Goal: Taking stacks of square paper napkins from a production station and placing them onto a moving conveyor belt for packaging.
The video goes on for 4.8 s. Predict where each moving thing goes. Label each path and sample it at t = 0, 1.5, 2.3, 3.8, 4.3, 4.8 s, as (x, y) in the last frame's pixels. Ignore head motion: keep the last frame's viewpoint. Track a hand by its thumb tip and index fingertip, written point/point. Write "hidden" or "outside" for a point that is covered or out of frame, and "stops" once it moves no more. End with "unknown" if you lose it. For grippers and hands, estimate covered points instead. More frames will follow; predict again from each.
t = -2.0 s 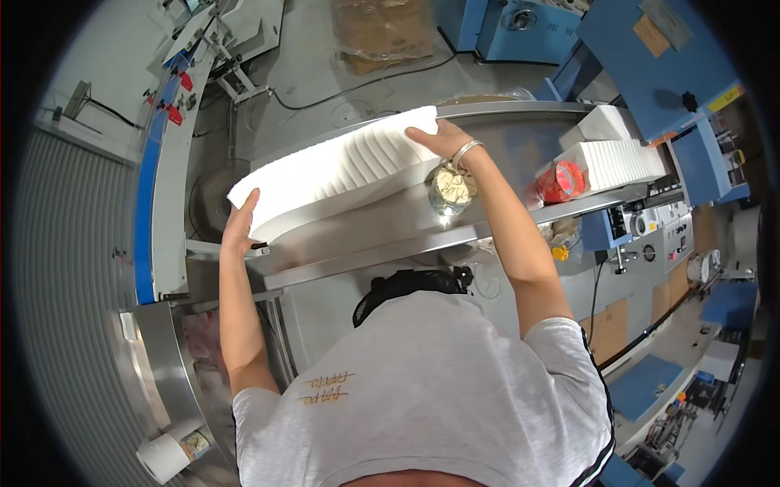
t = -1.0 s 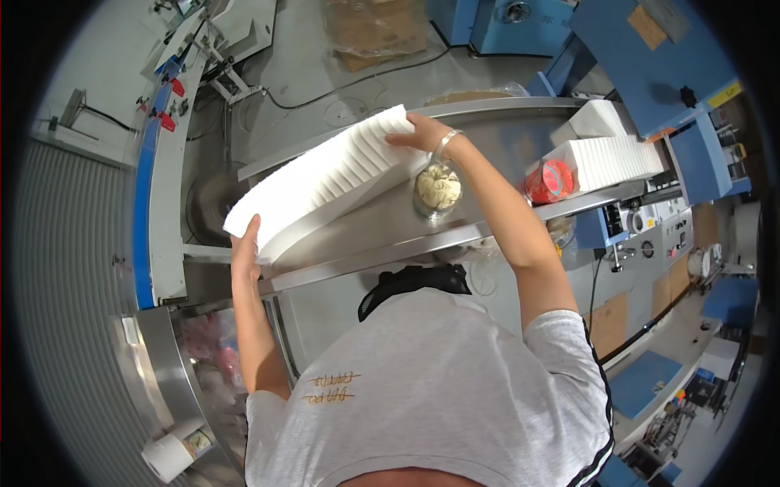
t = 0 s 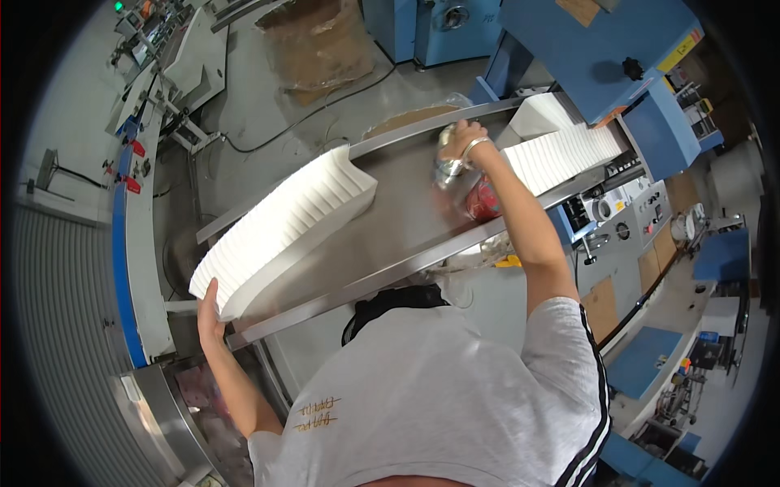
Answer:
long row of white napkins: (284, 231) (262, 260) (166, 332) (157, 444) (144, 432) (147, 435)
clear jar with pale contents: (452, 158) (484, 137) hidden hidden hidden hidden
small stack of square white napkins: hidden hidden hidden hidden (137, 382) (134, 352)
left hand: (211, 282)/(216, 278) (243, 272)/(241, 261) (178, 339)/(161, 325) (156, 418)/(153, 424) (142, 385)/(144, 392) (156, 399)/(147, 404)
right hand: (441, 156)/(462, 126) (340, 210)/(355, 192) (234, 215)/(227, 183) (138, 389)/(147, 383) (143, 380)/(150, 383) (136, 335)/(142, 333)

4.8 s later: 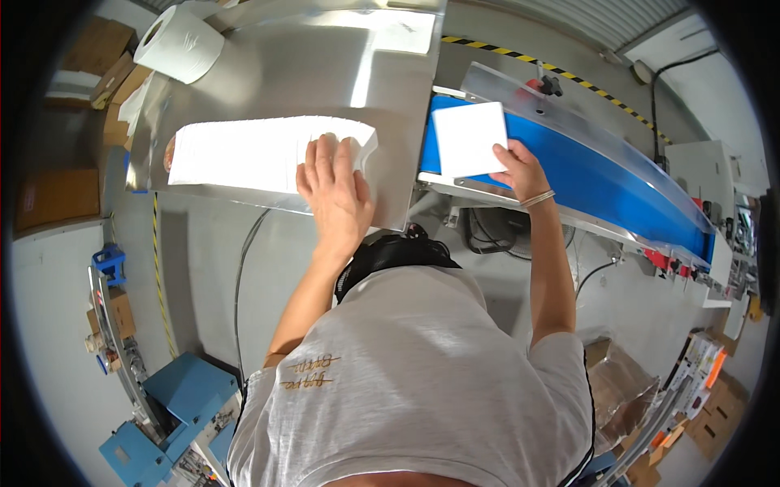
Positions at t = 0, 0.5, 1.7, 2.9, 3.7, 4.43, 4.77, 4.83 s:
small stack of square white napkins: (470, 140) (578, 169) (578, 169) hidden hidden (704, 260) (729, 239) (735, 237)
left hand: (353, 177)/(348, 140) (356, 180)/(367, 149) (309, 177)/(316, 159) (258, 142)/(266, 125) (506, 126)/(496, 106) (589, 264)/(580, 257) (653, 325)/(645, 315) (694, 302)/(689, 292)
right hand: (497, 148)/(493, 149) (443, 128)/(452, 130) (397, 120)/(384, 118) (683, 271)/(692, 261) (710, 306)/(711, 307) (716, 268)/(716, 269) (743, 264)/(746, 260) (743, 264)/(747, 259)

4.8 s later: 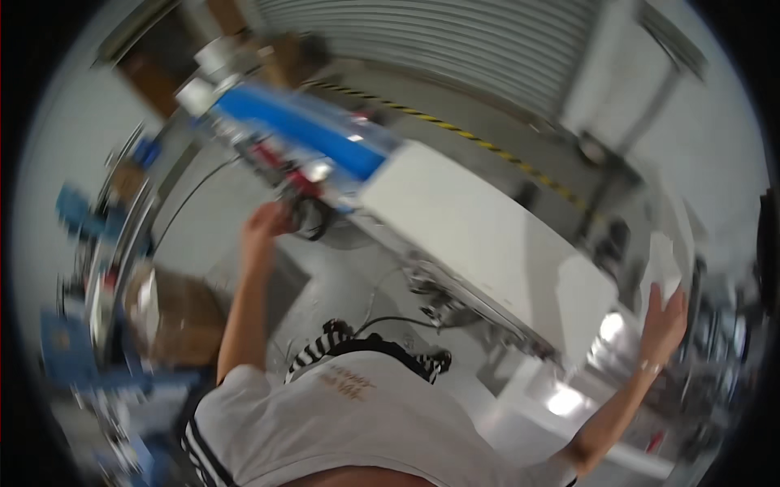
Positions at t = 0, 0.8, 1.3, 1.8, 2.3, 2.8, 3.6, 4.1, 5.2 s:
small stack of square white napkins: (661, 270) (145, 233) (161, 188) (160, 170) (147, 147) (155, 119) (190, 113) (195, 109) (200, 106)
left hand: (272, 209)/(284, 207) (172, 231)/(184, 214) (166, 199)/(171, 194) (164, 179)/(170, 178) (153, 158)/(158, 156) (158, 132)/(162, 128) (203, 126)/(205, 116) (205, 125)/(205, 124) (188, 117)/(192, 112)
right hand: (657, 287)/(672, 274) (176, 230)/(161, 235) (188, 174)/(191, 171) (178, 163)/(183, 164) (168, 139)/(172, 139) (173, 114)/(177, 112) (211, 123)/(216, 125) (214, 119)/(219, 121) (219, 109)/(225, 109)

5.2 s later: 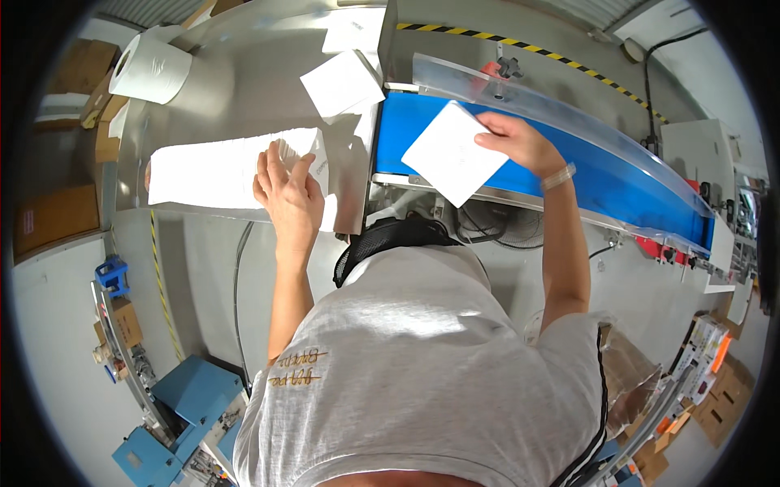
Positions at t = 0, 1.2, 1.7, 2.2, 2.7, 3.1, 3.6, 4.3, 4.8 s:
small stack of square white napkins: (456, 152) (486, 160) (322, 73) (301, 83) (282, 77) stops
small stack of square white napkins: (341, 85) (341, 85) (341, 85) (341, 85) (343, 85) (367, 107) (371, 109) (367, 123) (356, 100)
left hand: (304, 179)/(310, 158) (304, 176)/(310, 156) (290, 176)/(297, 158) (291, 183)/(286, 164) (284, 187)/(282, 172) stops
right hand: (476, 136)/(467, 127) (505, 143)/(503, 116) (343, 57)/(349, 37) (315, 68)/(322, 53) (361, 91)/(344, 68) (403, 131)/(373, 113) (399, 132)/(380, 120) (396, 139)/(378, 121) (377, 99)/(371, 88)

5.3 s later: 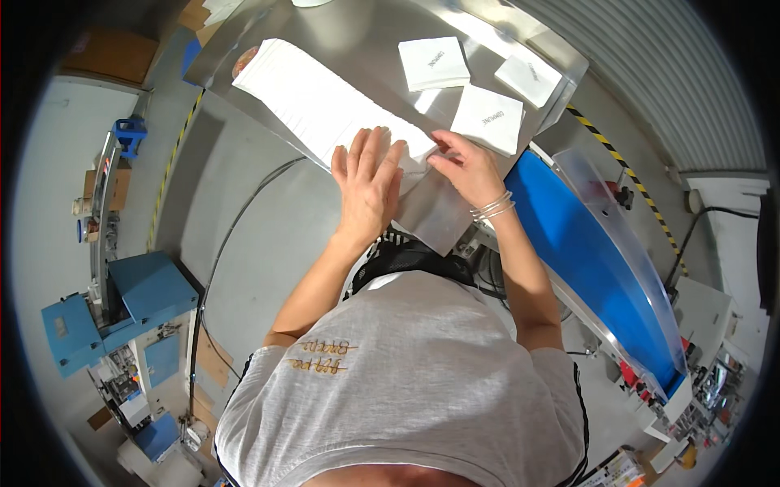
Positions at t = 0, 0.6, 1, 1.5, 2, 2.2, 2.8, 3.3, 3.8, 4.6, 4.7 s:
small stack of square white napkins: (487, 118) (487, 118) (487, 118) (487, 118) (487, 118) (487, 118) (487, 118) (486, 117) (482, 146) (459, 153) (475, 145)
small stack of square white napkins: hidden (422, 167) (421, 177) (465, 180) (536, 208) (568, 218) (609, 262) (678, 372) stops
left hand: (391, 172)/(399, 143) (392, 179)/(409, 164) (395, 182)/(406, 166) (373, 156)/(383, 140) (370, 161)/(385, 147) stops
right hand: (434, 161)/(436, 133) (430, 173)/(431, 142) (427, 175)/(425, 151) (474, 144)/(474, 146) (547, 194)/(547, 196) (578, 211)/(580, 214) (609, 244)/(627, 247) (493, 122)/(526, 121) (495, 147)/(505, 131) (480, 161)/(482, 143) (488, 145)/(488, 133)

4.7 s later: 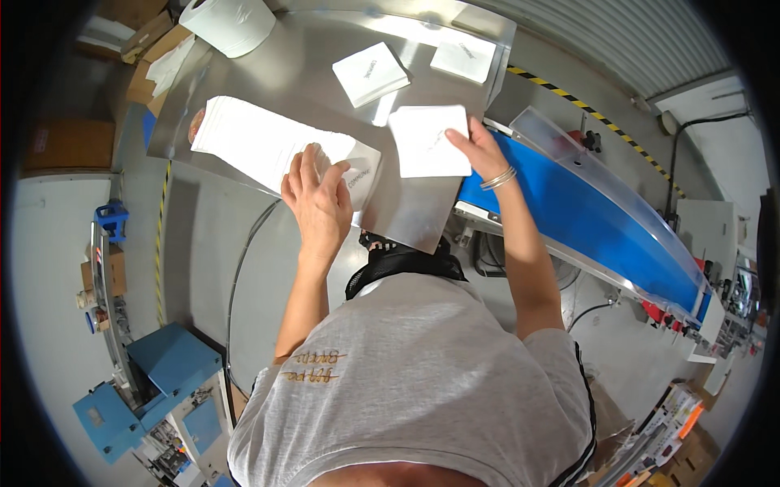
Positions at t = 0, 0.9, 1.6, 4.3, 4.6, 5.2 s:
small stack of square white napkins: (431, 140) (433, 153) (432, 158) (429, 122) stops
small stack of square white napkins: hidden hidden hidden (377, 172) (376, 178) (405, 193)
right hand: (445, 136)/(442, 124) (458, 148)/(458, 132) (453, 143)/(445, 128) (388, 182)/(388, 150) (388, 187)/(382, 162) (411, 180)/(413, 169)

